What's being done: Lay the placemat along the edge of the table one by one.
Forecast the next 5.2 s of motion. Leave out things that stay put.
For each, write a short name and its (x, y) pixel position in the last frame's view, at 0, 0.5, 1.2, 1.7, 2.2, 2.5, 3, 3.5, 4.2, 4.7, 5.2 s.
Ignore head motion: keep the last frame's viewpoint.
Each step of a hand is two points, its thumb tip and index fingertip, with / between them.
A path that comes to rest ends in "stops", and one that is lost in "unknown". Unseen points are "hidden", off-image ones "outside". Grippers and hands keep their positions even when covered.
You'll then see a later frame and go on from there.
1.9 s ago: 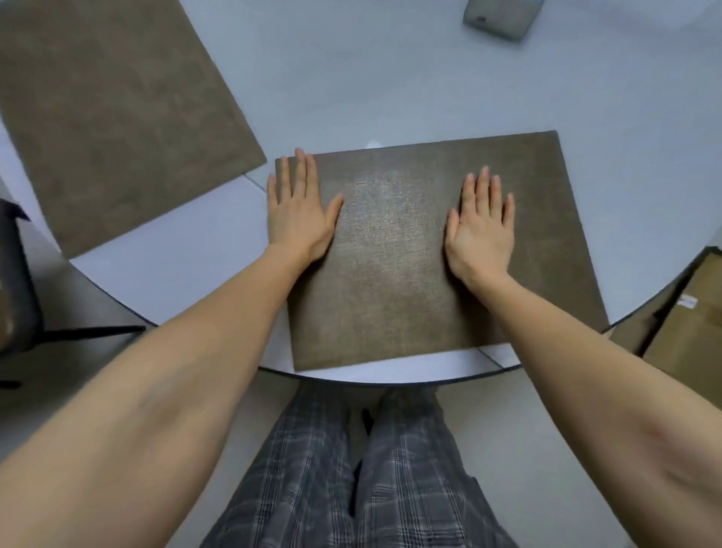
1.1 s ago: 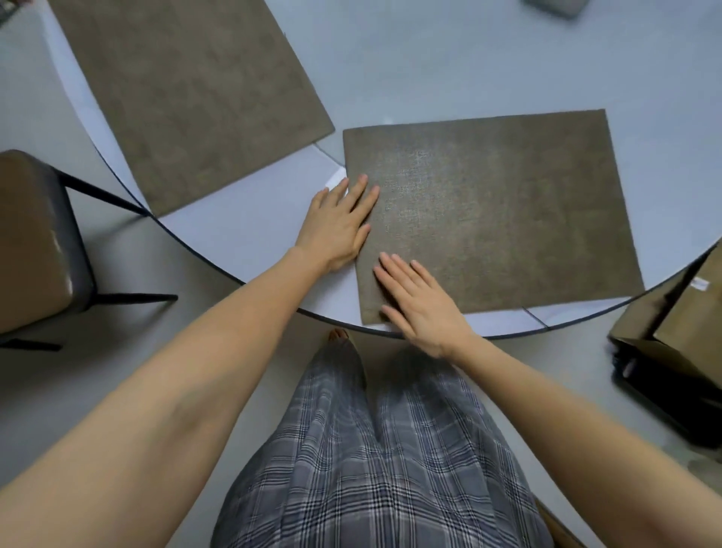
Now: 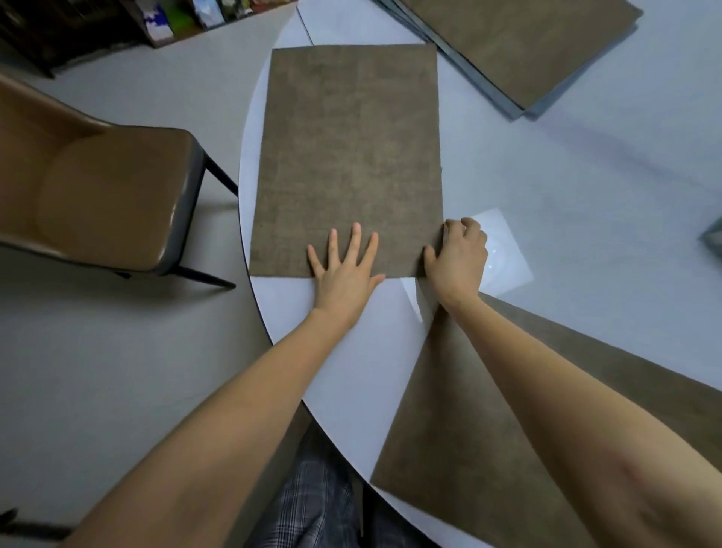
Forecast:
brown placemat: (521, 34) (521, 34) (505, 38) (515, 66) (610, 126) outside outside outside outside outside outside
left hand: (384, 273)/(373, 232) (411, 149)/(409, 81) (418, 142)/(421, 75) (425, 61)/(419, 15) (608, 20)/(629, 29) outside outside outside outside outside outside
right hand: (433, 246)/(447, 230) (456, 141)/(472, 131) (478, 59)/(487, 45) (551, 53)/(541, 28) outside outside outside outside outside outside outside

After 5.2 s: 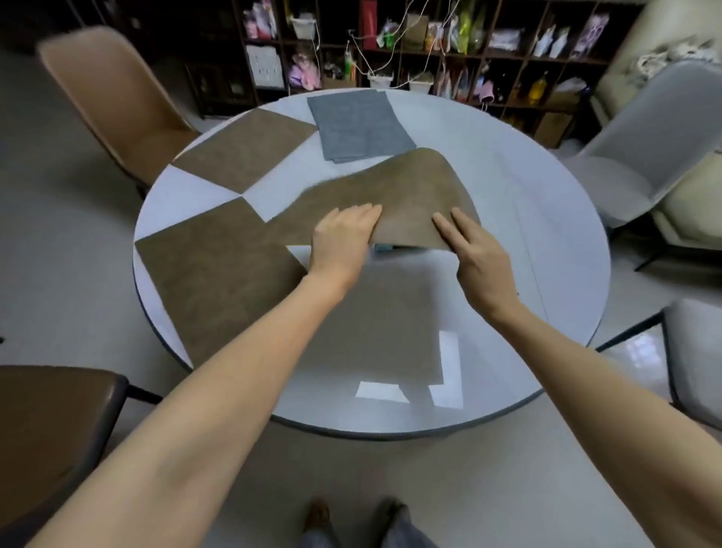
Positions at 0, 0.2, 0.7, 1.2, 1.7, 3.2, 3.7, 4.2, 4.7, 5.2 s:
brown placemat: (389, 198) (380, 278) (388, 323) (394, 330) (399, 335) (400, 335) (399, 336) (401, 337) (394, 339) (406, 341)
left hand: (356, 221)/(378, 202) (349, 310)/(370, 296) (345, 374)/(360, 377) (356, 391)/(367, 387) (363, 393)/(374, 391) (373, 398)/(380, 393) (372, 402)/(377, 399) (385, 362)/(386, 354) (390, 333)/(375, 339) (406, 308)/(396, 284)
right hand: (479, 252)/(447, 217) (447, 321)/(423, 294) (464, 376)/(451, 376) (475, 402)/(462, 389) (482, 414)/(469, 394) (474, 411)/(490, 389) (459, 405)/(489, 387) (420, 379)/(431, 358) (484, 363)/(500, 342) (436, 296)/(439, 275)

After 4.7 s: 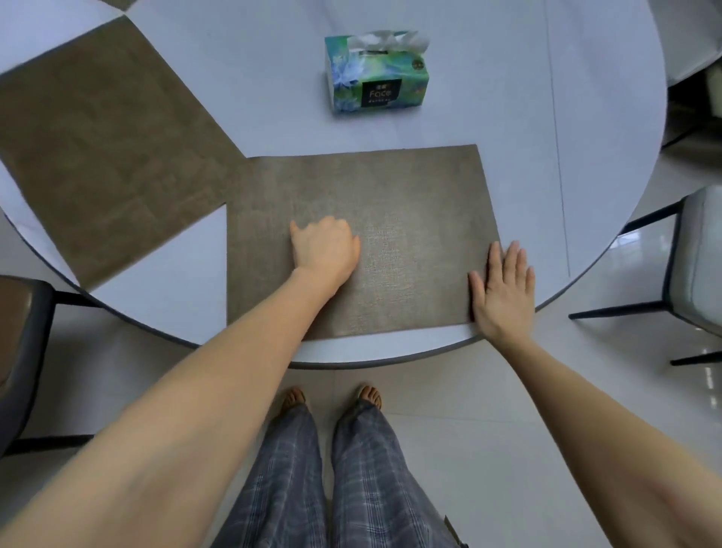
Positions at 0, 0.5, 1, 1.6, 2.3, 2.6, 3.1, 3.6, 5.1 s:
left hand: (353, 233)/(334, 240) (378, 197)/(367, 161) (298, 151)/(304, 145) (255, 196)/(224, 164) (254, 303)/(240, 264) (285, 289)/(274, 281) (469, 120)/(451, 114) (642, 3)/(614, 10) outside
right hand: (476, 270)/(500, 243) (421, 178)/(429, 147) (333, 201)/(346, 170) (313, 215)/(326, 184) (334, 287)/(340, 251) (466, 312)/(471, 288) (591, 130)/(581, 145) outside outside

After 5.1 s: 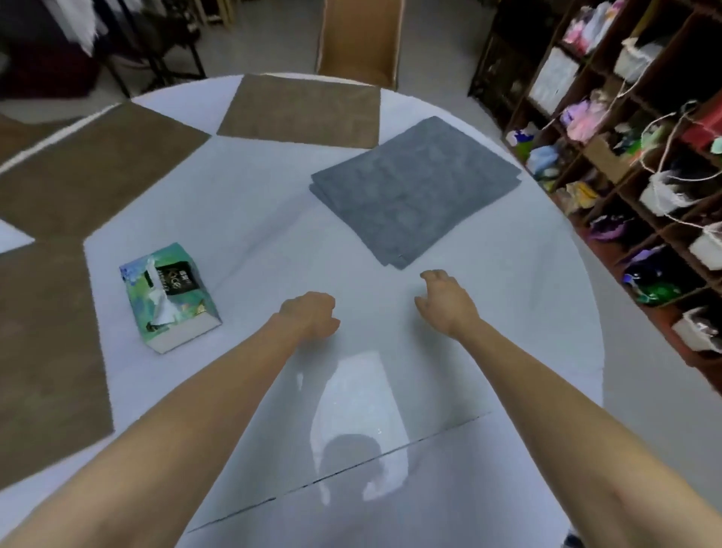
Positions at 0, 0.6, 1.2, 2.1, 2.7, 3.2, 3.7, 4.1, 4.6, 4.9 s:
gray-blue placemat: (417, 186) (418, 181) (412, 244) (364, 477) (257, 530) (247, 531) (245, 538) (245, 539) outside (234, 547)
left hand: (333, 314)/(329, 303) (363, 312)/(344, 273) (376, 318)/(344, 263) (168, 532)/(202, 476) outside outside outside outside outside outside
right hand: (421, 295)/(426, 276) (382, 246)/(385, 223) (396, 298)/(385, 297) outside/(304, 540) outside outside outside outside outside outside

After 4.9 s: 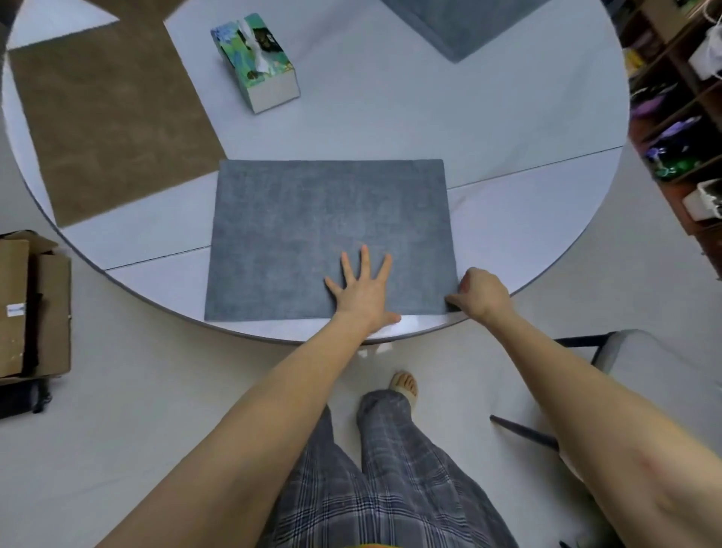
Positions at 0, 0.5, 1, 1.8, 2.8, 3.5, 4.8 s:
left hand: (400, 316)/(386, 253) (411, 313)/(396, 255) (373, 282)/(365, 260) (353, 274)/(348, 245) (296, 195)/(284, 166) (358, 178)/(346, 147) (459, 29)/(449, 22)
right hand: (447, 296)/(464, 293) (456, 303)/(469, 302) (431, 280)/(437, 266) (364, 271)/(375, 242) (308, 180)/(312, 150) (387, 183)/(393, 161) (524, 22)/(520, 14)

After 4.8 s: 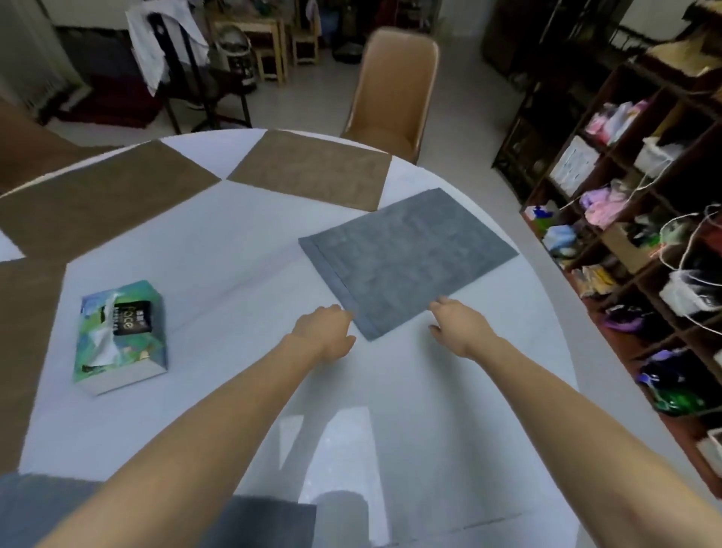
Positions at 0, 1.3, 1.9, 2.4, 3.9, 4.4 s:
gray-blue placemat: (408, 255) (411, 242) (392, 333) (375, 328) (416, 435) (415, 434)
left hand: (352, 332)/(349, 313) (378, 285)/(387, 280) (326, 388)/(350, 368) (366, 407)/(366, 372) outside/(468, 546) outside/(467, 543)
right hand: (434, 322)/(433, 309) (446, 282)/(430, 267) (472, 349)/(438, 333) (500, 310)/(458, 301) (553, 424)/(515, 419) (550, 423)/(514, 417)

